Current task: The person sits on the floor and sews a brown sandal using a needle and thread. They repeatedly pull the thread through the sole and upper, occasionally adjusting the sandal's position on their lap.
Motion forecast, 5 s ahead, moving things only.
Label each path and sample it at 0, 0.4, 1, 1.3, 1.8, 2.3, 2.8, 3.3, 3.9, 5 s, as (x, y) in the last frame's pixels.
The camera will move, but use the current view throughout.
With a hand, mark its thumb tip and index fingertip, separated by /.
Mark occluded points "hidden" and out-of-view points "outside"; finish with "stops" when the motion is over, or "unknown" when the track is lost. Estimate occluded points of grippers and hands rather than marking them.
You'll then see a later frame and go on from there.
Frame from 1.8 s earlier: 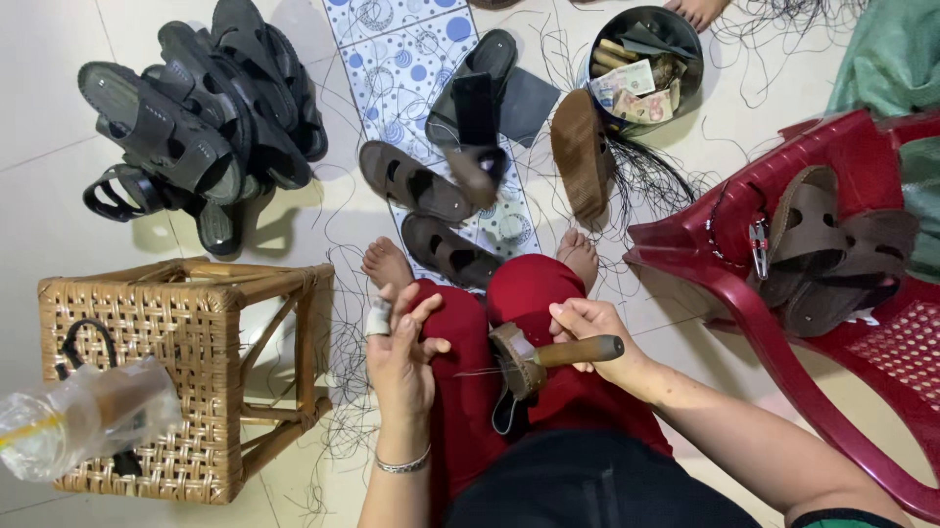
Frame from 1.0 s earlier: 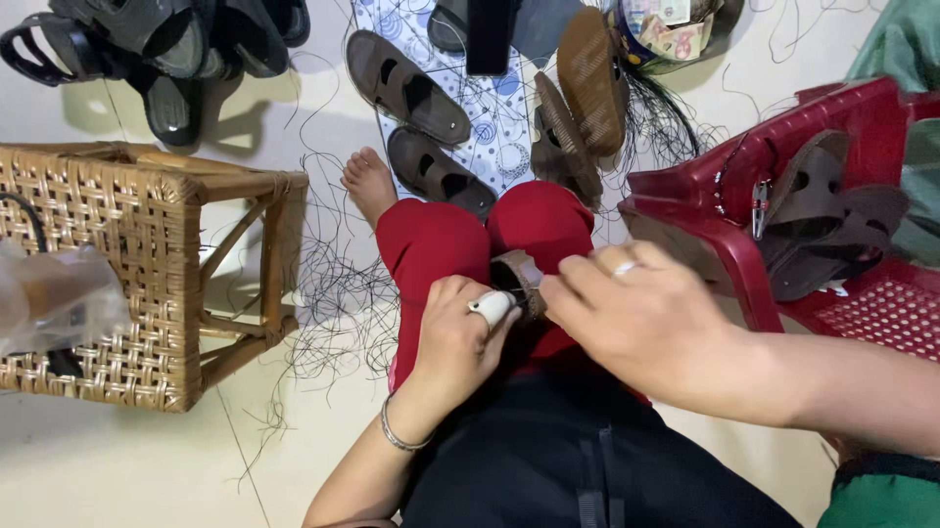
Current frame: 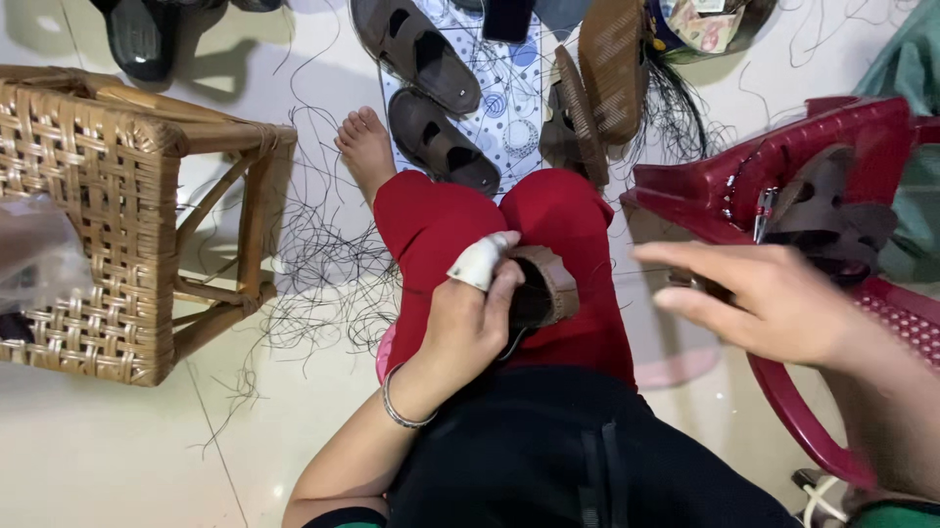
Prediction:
brown sandal: (538, 290) (534, 290) (534, 290) (534, 290) (534, 290) (573, 314) (533, 320) (550, 306) (565, 303) (574, 294)
wooden-handled sewing awl: (690, 282) (656, 333) (934, 125) (622, 298) hidden hidden hidden hidden (727, 330) (652, 319)
black sewing thread: (595, 271) (597, 320) (601, 276) (453, 272) (469, 277) (443, 271) (483, 299) (424, 313) (538, 328) (440, 336)
left hand: (516, 281)/(517, 240) (496, 285)/(491, 259) (494, 359)/(455, 369) (387, 266)/(435, 261) (331, 215)/(363, 214) (287, 283)/(299, 293) (416, 335)/(407, 308) (354, 366)/(348, 359) (516, 343)/(490, 298) (599, 344)/(576, 267)
right hand: (667, 306)/(633, 260) (612, 334)/(614, 362) (892, 109)/(898, 82) (586, 300)/(566, 267) (599, 229)/(582, 264) (565, 312)/(568, 272) (564, 309)/(569, 269) (565, 336)/(605, 313) (689, 327)/(701, 283) (665, 335)/(615, 310)

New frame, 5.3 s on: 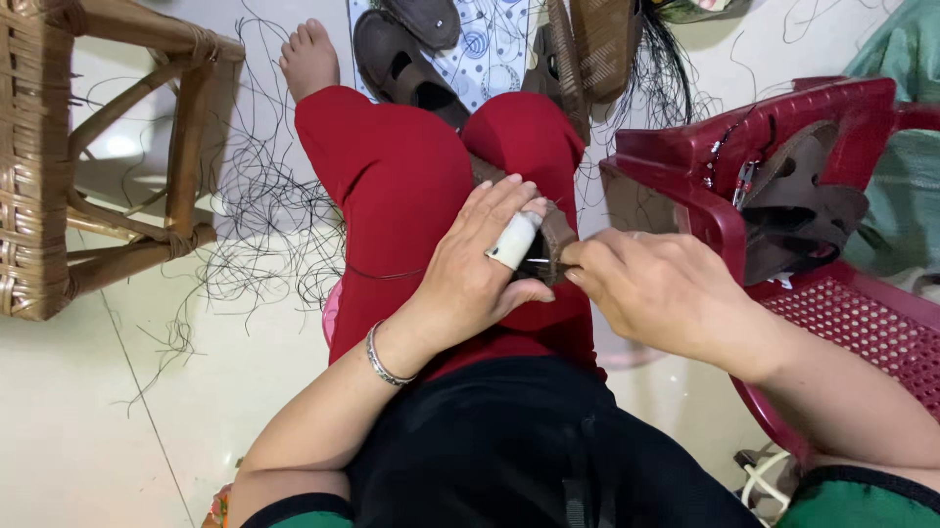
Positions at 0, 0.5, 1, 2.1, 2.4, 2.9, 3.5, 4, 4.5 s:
wooden-handled sewing awl: (595, 264) (577, 277) (596, 283) (860, 195) outside (656, 297) (678, 258) (627, 266) (618, 248)
black sewing thread: (382, 274) (457, 272) (525, 270) (523, 294) (597, 273) (431, 256) (433, 259) (434, 260) (389, 245)
left hand: (560, 298)/(540, 204) (545, 326)/(540, 318) (534, 299)/(536, 254) (529, 334)/(520, 279) (470, 326)/(442, 344) (232, 188)/(287, 195) (450, 278)/(462, 244) (346, 213)/(310, 175) (562, 283)/(536, 206)
right hand: (578, 270)/(577, 256) (584, 286)/(569, 263) (605, 297)/(570, 265) (544, 318)/(532, 291) (911, 130)/(916, 125) (613, 292)/(595, 302) (639, 289)/(626, 246) (615, 286)/(577, 257) (598, 328)/(580, 247)

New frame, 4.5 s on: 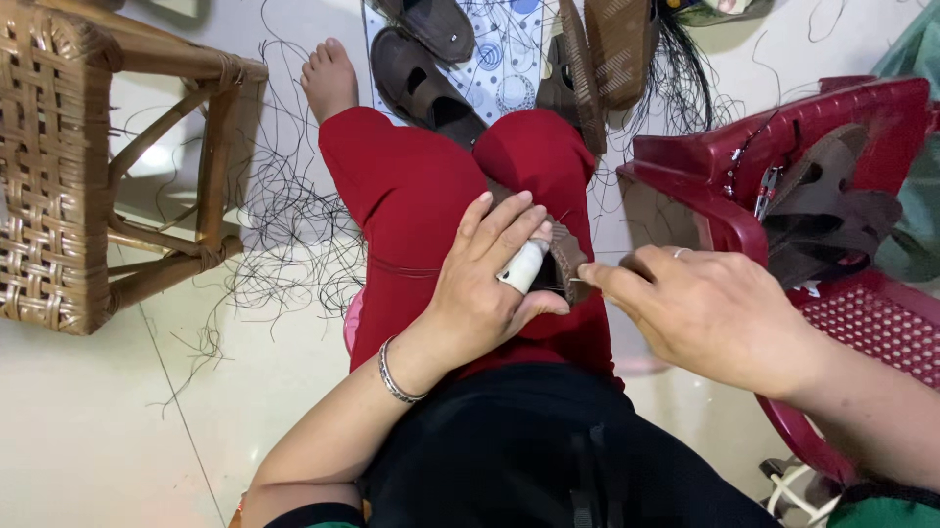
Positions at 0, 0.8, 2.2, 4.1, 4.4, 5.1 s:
brown sandal: (555, 252) (529, 258) (541, 258) (541, 258) (541, 258) (556, 245)
wooden-handled sewing awl: (632, 270) (602, 291) hidden hidden (676, 255) (654, 271)
black sewing thread: (404, 268) (396, 276) (595, 313) hidden (389, 279) (401, 275)
left hand: (573, 307)/(548, 229) (547, 317)/(516, 301) (490, 294)/(492, 268) (574, 303)/(563, 279) (248, 253)/(264, 278) (581, 304)/(540, 231)
right hand: (611, 348)/(593, 268) (595, 306)/(588, 268) (637, 372)/(592, 351) (627, 288)/(601, 313) (666, 275)/(642, 221) (685, 286)/(595, 268)

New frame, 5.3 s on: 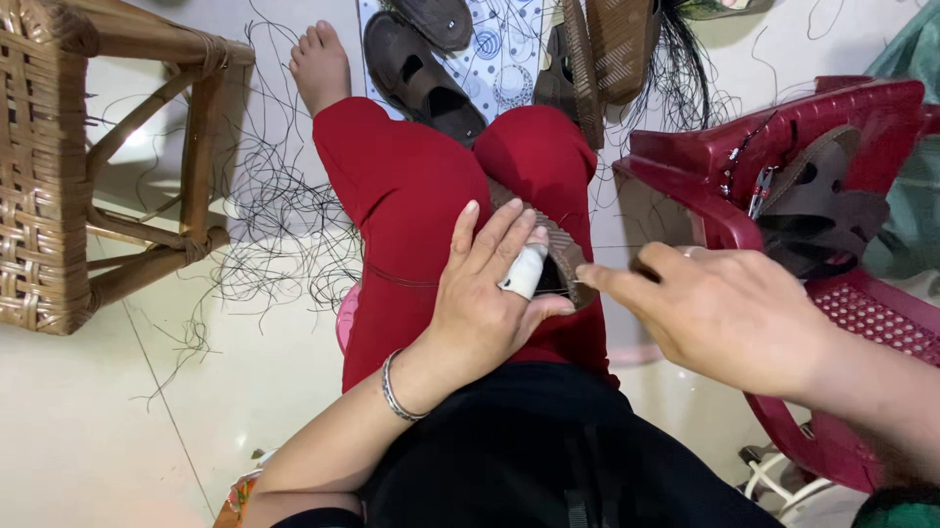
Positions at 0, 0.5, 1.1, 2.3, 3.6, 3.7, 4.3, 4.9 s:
brown sandal: (555, 249) (549, 265) (557, 265) (550, 260) (532, 257) stops
wooden-handled sewing awl: (643, 271) (614, 289) (651, 286) (691, 323) (718, 300) (917, 127) (651, 316) (617, 237)
black sewing thread: (399, 279) (395, 286) (532, 281) (614, 284) (594, 257) (636, 271) (461, 280) (459, 302)
left hand: (579, 303)/(542, 233) (540, 314)/(527, 302) (531, 308)/(532, 273) (527, 273)/(533, 236) (513, 324)/(507, 310) (501, 333)/(473, 340) (274, 210)/(335, 210) (392, 329)/(411, 329)
right hand: (653, 298)/(592, 268) (589, 299)/(589, 271) outside/(771, 7) (663, 286)/(655, 313) (742, 171)/(753, 197) (889, 103)/(875, 101) (635, 276)/(611, 322) (554, 244)/(544, 218)

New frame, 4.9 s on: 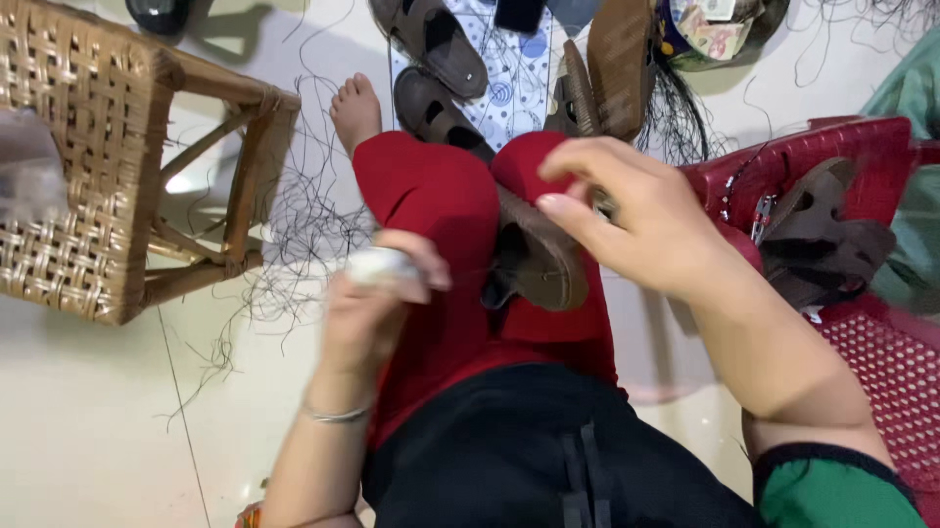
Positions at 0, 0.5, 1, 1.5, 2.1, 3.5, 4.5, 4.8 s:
brown sandal: (535, 255) (542, 219) (538, 226) (535, 210) (532, 201) (533, 202) (537, 218) (537, 218)
wooden-handled sewing awl: (602, 205) (669, 262) (680, 259) (650, 306) (624, 296) (670, 311) (930, 220) (637, 321)
black sewing thread: (467, 273) (406, 316) (461, 302) (424, 296) (424, 296) (440, 298) (529, 325) (514, 306)
left hand: (408, 287)/(424, 294) (236, 320)/(271, 345) (261, 296)/(238, 288) (583, 337)/(565, 249) (583, 322)/(565, 244) (582, 311)/(573, 267) (510, 353)/(468, 361) (441, 279)/(493, 262)
right hand: (548, 211)/(540, 190) (630, 247)/(629, 208) (638, 252)/(661, 189) (635, 328)/(599, 301) (622, 307)/(593, 291) (643, 311)/(625, 307) (894, 196)/(899, 180) (600, 318)/(595, 277)

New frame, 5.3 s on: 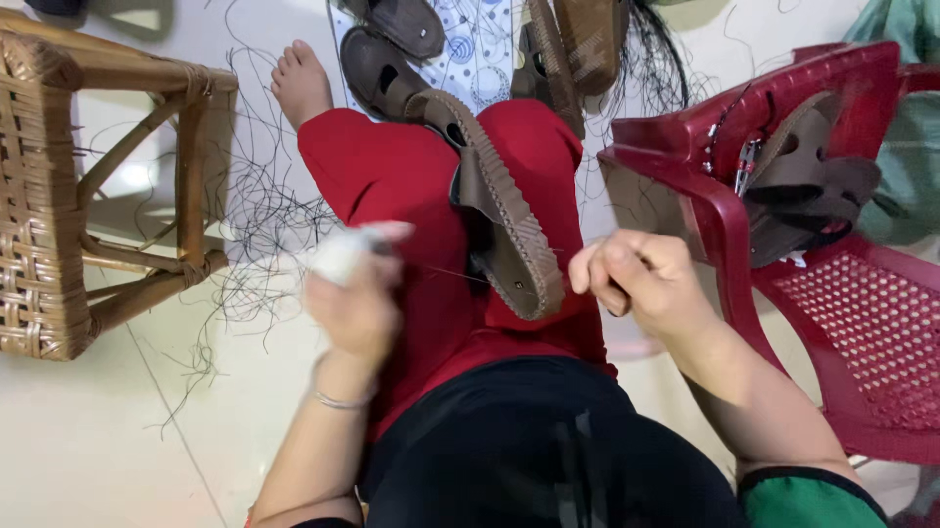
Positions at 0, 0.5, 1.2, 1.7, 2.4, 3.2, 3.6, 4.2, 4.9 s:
brown sandal: (499, 205) (499, 205) (492, 181) (510, 186) (500, 189) (496, 191) (501, 196) (503, 186) (497, 186)
wooden-handled sewing awl: (620, 299) (637, 271) (619, 287) (653, 250) (590, 287) (576, 290) (579, 292) (571, 291) (580, 280)
black sewing thread: (452, 273) (426, 281) (379, 293) (379, 293) (406, 267) (409, 264) (533, 355) (420, 306) (450, 299)
left hand: (383, 237)/(407, 227) (200, 262)/(207, 273) (562, 308)/(520, 217) (527, 310)/(510, 283) (534, 320)/(522, 322) (543, 334)/(522, 295) (376, 394)/(370, 396) (562, 326)/(521, 330) (544, 329)/(540, 312)
right hand: (609, 247)/(597, 292) (626, 301)/(584, 269) (619, 314)/(573, 275) (627, 263)/(621, 238) (578, 291)/(582, 280) (573, 295)/(582, 286) (572, 296)/(581, 289) (572, 297)/(578, 286) (582, 296)/(567, 281)

